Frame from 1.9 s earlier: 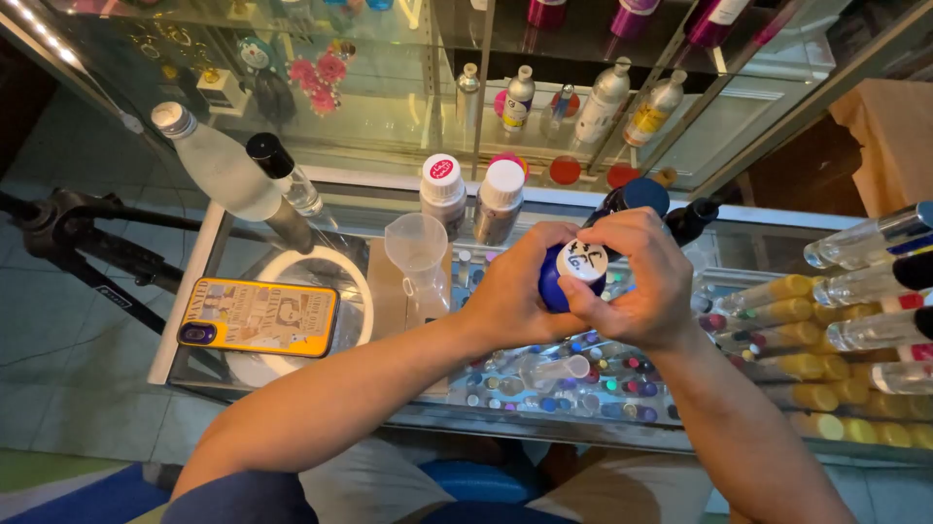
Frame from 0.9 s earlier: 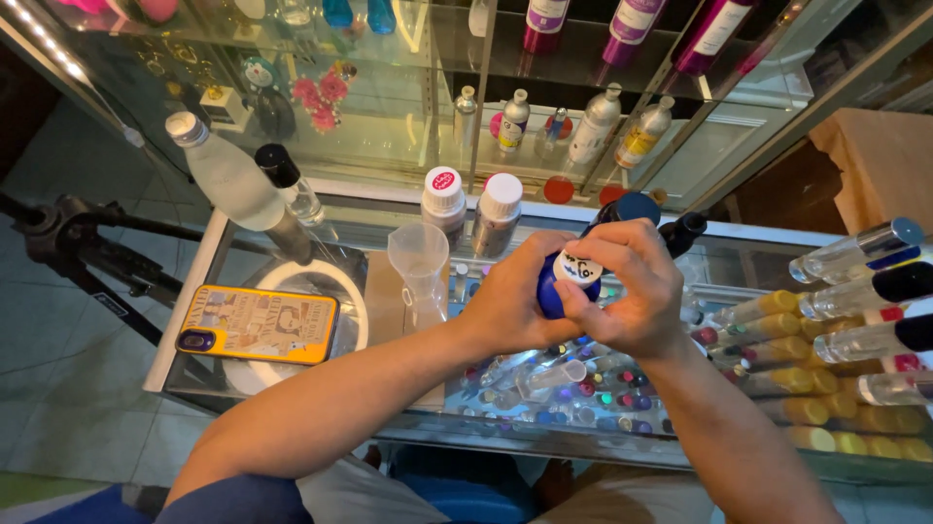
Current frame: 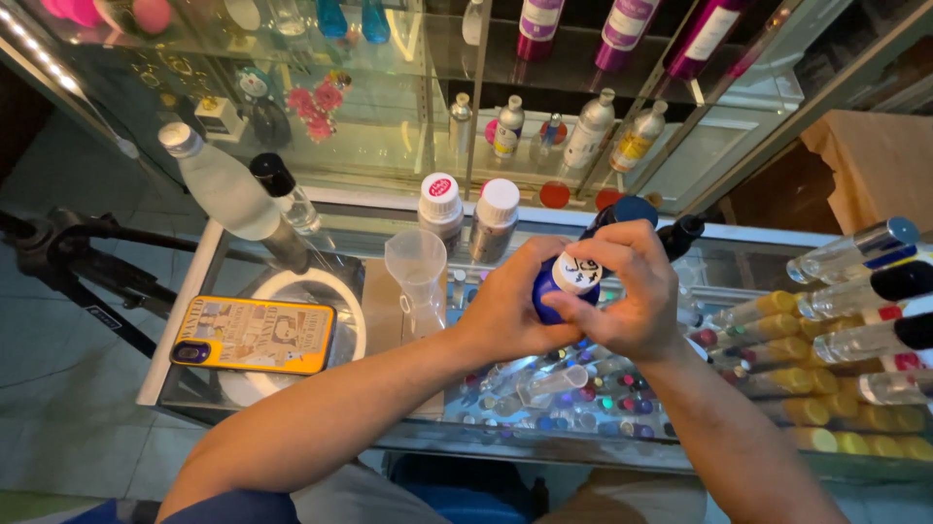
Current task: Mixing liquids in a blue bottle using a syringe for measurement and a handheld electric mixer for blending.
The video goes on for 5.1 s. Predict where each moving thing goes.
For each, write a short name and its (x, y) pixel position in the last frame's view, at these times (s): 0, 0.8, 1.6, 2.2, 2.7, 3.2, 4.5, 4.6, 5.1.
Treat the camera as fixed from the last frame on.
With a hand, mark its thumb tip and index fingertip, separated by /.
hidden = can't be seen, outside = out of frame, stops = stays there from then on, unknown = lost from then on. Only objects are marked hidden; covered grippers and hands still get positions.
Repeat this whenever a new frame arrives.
white cap with black writing: (577, 272) (575, 274) (573, 272) (572, 273) (578, 271) (631, 262) hidden hidden hidden
clear plastic syringe with needle: hidden hidden hidden hidden hidden hidden (723, 284) (821, 300) (785, 197)
left hand: (584, 311)/(572, 247) (588, 321)/(567, 249) (585, 315)/(567, 250) (585, 324)/(569, 249) (585, 328)/(568, 249) (584, 330)/(571, 254) (577, 339)/(562, 254) (575, 341)/(561, 253) (574, 342)/(547, 254)
right hand: (555, 284)/(575, 244) (562, 287)/(574, 250) (559, 289)/(578, 239) (560, 287)/(573, 241) (562, 291)/(584, 242) (629, 273)/(643, 250) (728, 311)/(772, 269) (803, 312)/(922, 259) (787, 205)/(912, 123)

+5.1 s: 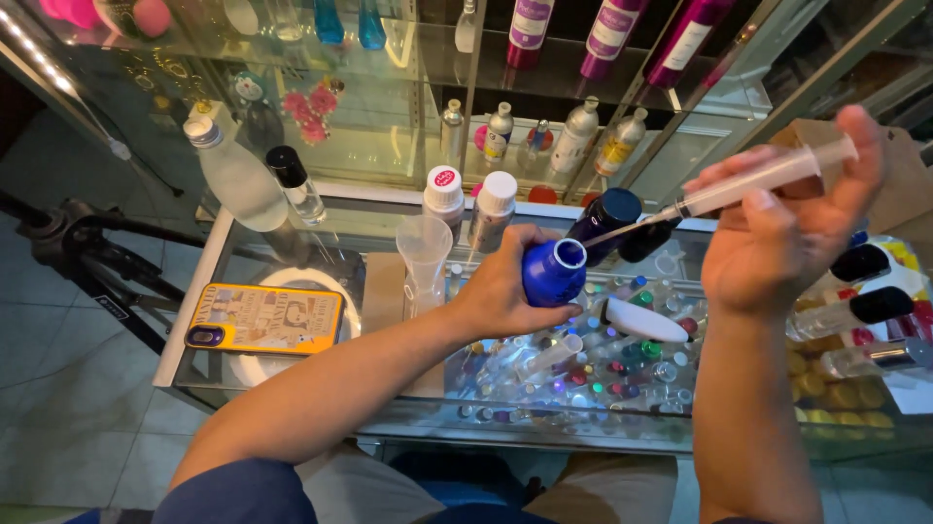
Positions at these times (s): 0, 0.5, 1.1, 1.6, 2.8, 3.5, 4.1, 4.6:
blue bottle: (553, 274) (555, 280) (556, 284) (562, 285) (565, 285) (566, 286) (566, 287) (561, 278)
clear plastic syringe with needle: (751, 182) (690, 206) (685, 230) (691, 225) (678, 224) (685, 223) (689, 222) (734, 195)
left hand: (571, 318)/(546, 239) (576, 314)/(564, 243) (581, 317)/(569, 246) (585, 317)/(575, 247) (585, 315)/(581, 247) (587, 317)/(584, 247) (587, 318)/(584, 247) (581, 310)/(577, 241)
right hand: (753, 189)/(849, 118) (740, 196)/(691, 171) (733, 221)/(695, 232) (737, 205)/(691, 228) (734, 194)/(671, 229) (749, 195)/(673, 231) (763, 198)/(675, 234) (715, 210)/(707, 188)

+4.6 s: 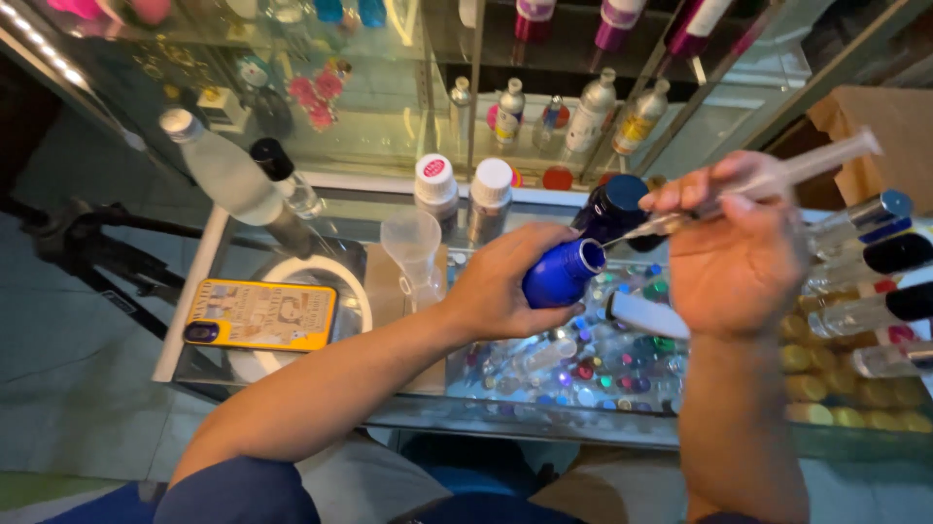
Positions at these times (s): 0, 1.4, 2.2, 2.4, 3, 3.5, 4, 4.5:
blue bottle: (561, 274) (554, 260) stops
clear plastic syringe with needle: (751, 186) (787, 171) (803, 175) (785, 183) (758, 193) stops
narrow plastic graduated cylinder: (542, 357) (542, 357) (543, 311) stops
left hand: (580, 309)/(576, 236) (531, 292)/(553, 215) (565, 316)/(564, 300) (566, 310)/(564, 299) (569, 313)/(569, 297) stops
right hand: (728, 203)/(719, 178) (741, 171)/(895, 117) (804, 166)/(920, 142) (793, 167)/(907, 133) (770, 189)/(881, 134) (766, 197)/(872, 136) (767, 198)/(867, 130) (769, 198)/(856, 137)

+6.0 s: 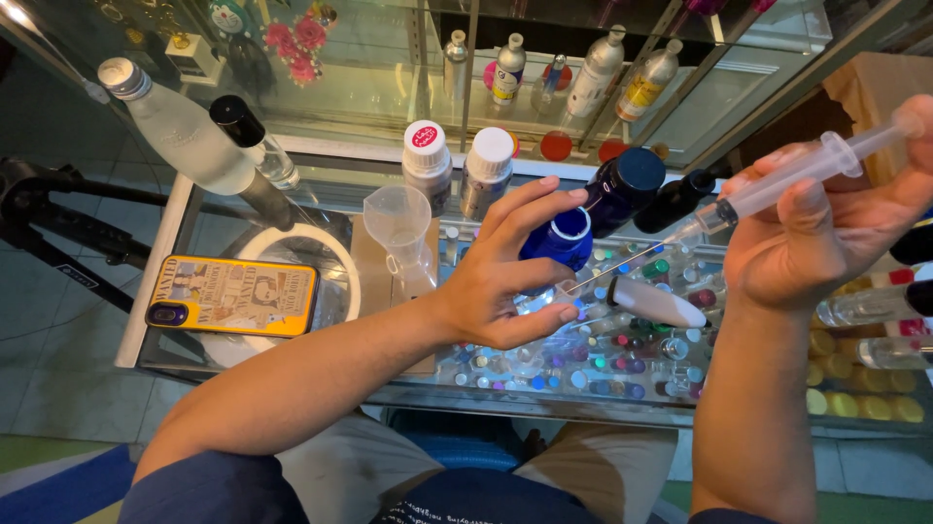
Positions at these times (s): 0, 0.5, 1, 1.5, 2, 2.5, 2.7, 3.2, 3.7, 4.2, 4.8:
narrow plastic graduated cylinder: (544, 300) (544, 300) (544, 300) (544, 301) (545, 301) (537, 307) (529, 318) (526, 321) (517, 320) stops
left hand: (575, 308)/(576, 288) (576, 308)/(575, 288) (576, 311)/(575, 290) (577, 309)/(572, 291) (573, 312)/(574, 291) (566, 298)/(568, 284) (560, 284)/(556, 281) (553, 274)/(552, 275) (542, 259)/(539, 269) stops
right hand: (802, 179)/(916, 117) (802, 176)/(911, 115) (804, 175)/(899, 121) (804, 173)/(890, 119) (799, 174)/(872, 126) (829, 164)/(900, 117) (814, 169)/(896, 117) (814, 167)/(888, 113) (814, 165)/(892, 117) (811, 165)/(892, 114) (810, 168)/(883, 123)

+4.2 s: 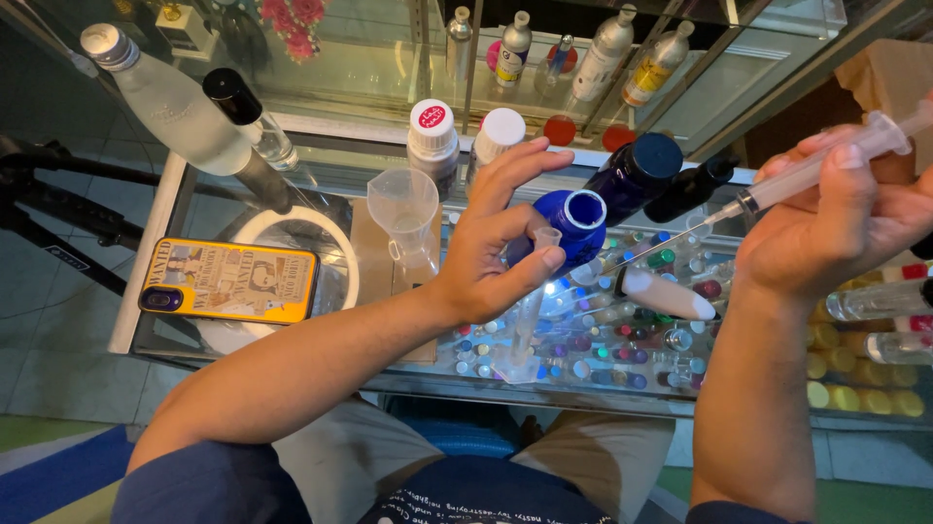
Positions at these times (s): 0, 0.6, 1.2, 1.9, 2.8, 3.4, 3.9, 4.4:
clear plastic syringe with needle: (816, 167) (813, 168) (817, 168) (837, 178) (653, 259) (667, 284) (667, 284) hidden
narrow plastic graduated cylinder: (529, 309) (527, 309) (544, 296) (546, 305) (552, 321) (555, 316) (573, 324) (694, 267)
left hand: (557, 249)/(550, 259) (558, 254)/(553, 259) (570, 307)/(567, 287) (571, 316)/(570, 290) (576, 315)/(573, 290) (578, 324)/(577, 296) (577, 386)/(606, 293) (466, 227)/(398, 164)
right hand: (840, 154)/(931, 100) (838, 157)/(921, 109) (842, 155)/(922, 103) (856, 168)/outside (669, 261)/(667, 234) (670, 286)/(663, 254) (546, 335)/(562, 330) (664, 265)/(684, 257)

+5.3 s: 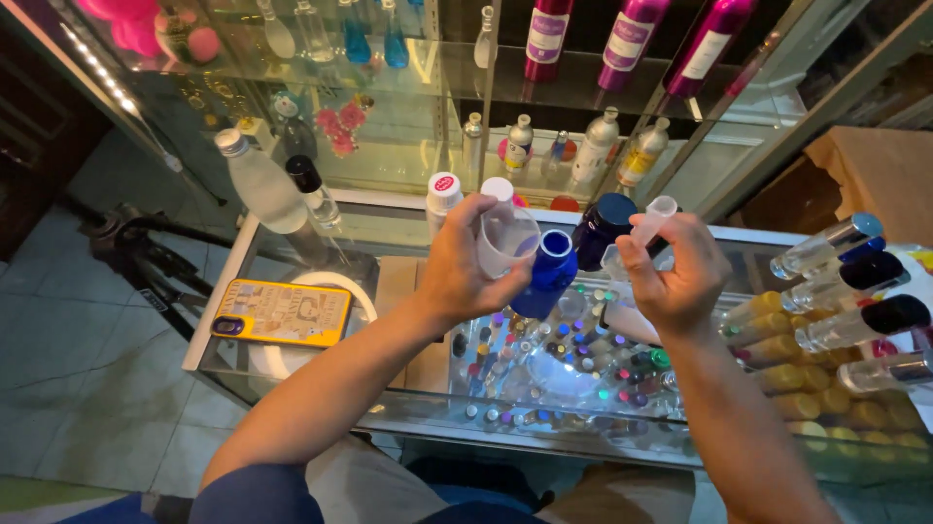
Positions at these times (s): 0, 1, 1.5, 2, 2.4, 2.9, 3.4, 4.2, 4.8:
narrow plastic graduated cylinder: (640, 236) (664, 221) (658, 226) (656, 228) (649, 232) (627, 244) (595, 249) (591, 245) (588, 240)
left hand: (526, 259)/(489, 198) (532, 276)/(502, 219) (531, 280)/(501, 220) (532, 280)/(502, 219) (531, 280)/(502, 222) (533, 279)/(507, 219) (537, 271)/(507, 214) (539, 270)/(509, 215) (532, 275)/(505, 218)
right hand: (621, 231)/(634, 230) (661, 224)/(670, 219) (644, 224)/(665, 229) (647, 228)/(661, 229) (637, 232)/(653, 232) (607, 242)/(625, 228) (571, 250)/(592, 232) (587, 236)/(586, 234) (589, 230)/(590, 231)

